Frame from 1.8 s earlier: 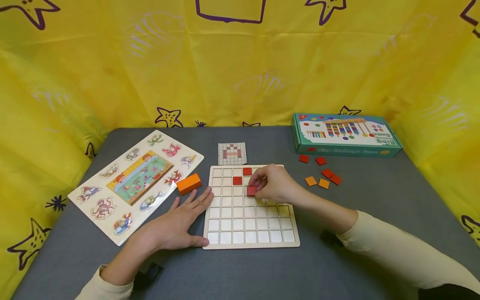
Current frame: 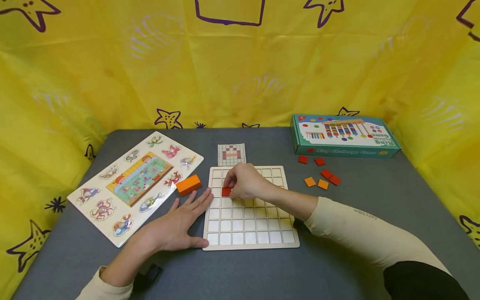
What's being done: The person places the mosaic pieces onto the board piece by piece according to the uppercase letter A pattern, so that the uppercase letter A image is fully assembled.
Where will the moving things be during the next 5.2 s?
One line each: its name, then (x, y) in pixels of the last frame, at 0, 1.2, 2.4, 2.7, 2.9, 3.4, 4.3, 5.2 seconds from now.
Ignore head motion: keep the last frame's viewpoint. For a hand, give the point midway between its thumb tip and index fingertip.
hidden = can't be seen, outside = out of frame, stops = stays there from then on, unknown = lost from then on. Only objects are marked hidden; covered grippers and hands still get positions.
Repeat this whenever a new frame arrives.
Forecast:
right hand: (226, 194) (228, 192) (274, 173) (290, 168) (299, 167) (317, 168) (331, 172) (335, 180)

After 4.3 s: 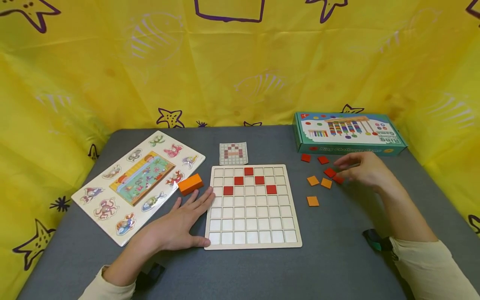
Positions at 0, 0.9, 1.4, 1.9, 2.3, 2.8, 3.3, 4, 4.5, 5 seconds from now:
red square mosaic tile: (338, 179) (338, 179) (339, 179) (339, 178) (340, 176) (330, 174) (314, 173) (288, 184) (278, 195) (274, 200)
right hand: (335, 171) (338, 179) (338, 181) (340, 180) (341, 178) (332, 174) (313, 175) (289, 188) (277, 199) (275, 203)

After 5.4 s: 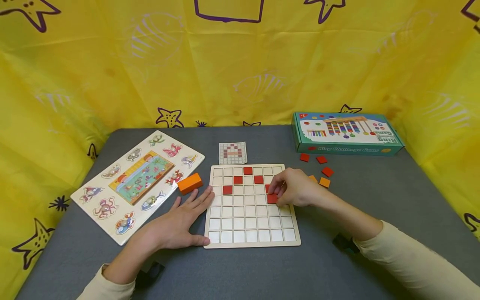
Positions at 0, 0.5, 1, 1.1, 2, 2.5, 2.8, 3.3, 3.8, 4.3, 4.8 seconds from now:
right hand: (272, 201) (272, 202) (273, 201) (273, 201) (287, 189) (305, 180) (317, 175) (326, 171) stops

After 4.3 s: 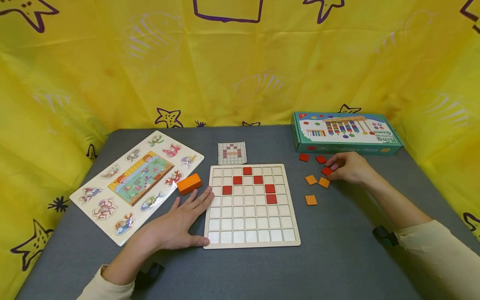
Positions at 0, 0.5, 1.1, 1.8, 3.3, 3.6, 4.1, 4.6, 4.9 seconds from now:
red square mosaic tile: (327, 172) (327, 171) (324, 168) (305, 171) (252, 192) (238, 196) (231, 198) (227, 199) (227, 199)
right hand: (326, 173) (327, 173) (324, 170) (304, 174) (251, 194) (237, 199) (230, 201) stops

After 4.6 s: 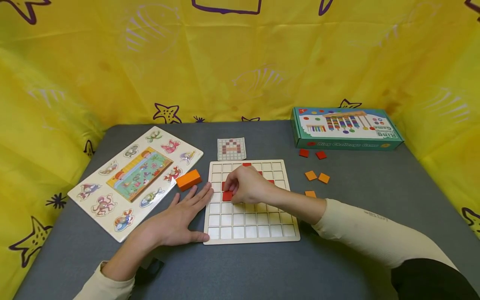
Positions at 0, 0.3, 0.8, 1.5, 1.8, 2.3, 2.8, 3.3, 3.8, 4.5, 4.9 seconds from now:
right hand: (227, 199) (227, 199) (227, 199) (231, 196) (234, 194) (249, 184) (280, 170) (302, 160) (315, 155) (320, 157) (319, 157)

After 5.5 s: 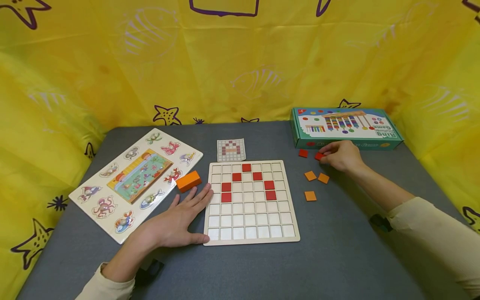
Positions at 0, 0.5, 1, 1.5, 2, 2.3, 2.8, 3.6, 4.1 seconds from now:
red square mosaic tile: (319, 156) (319, 157) (315, 158) (307, 165) (297, 177) (291, 184) (284, 195) (275, 204) (273, 206)
right hand: (319, 158) (318, 158) (315, 159) (306, 167) (295, 180) (289, 187) (282, 197) (276, 207) (273, 209)

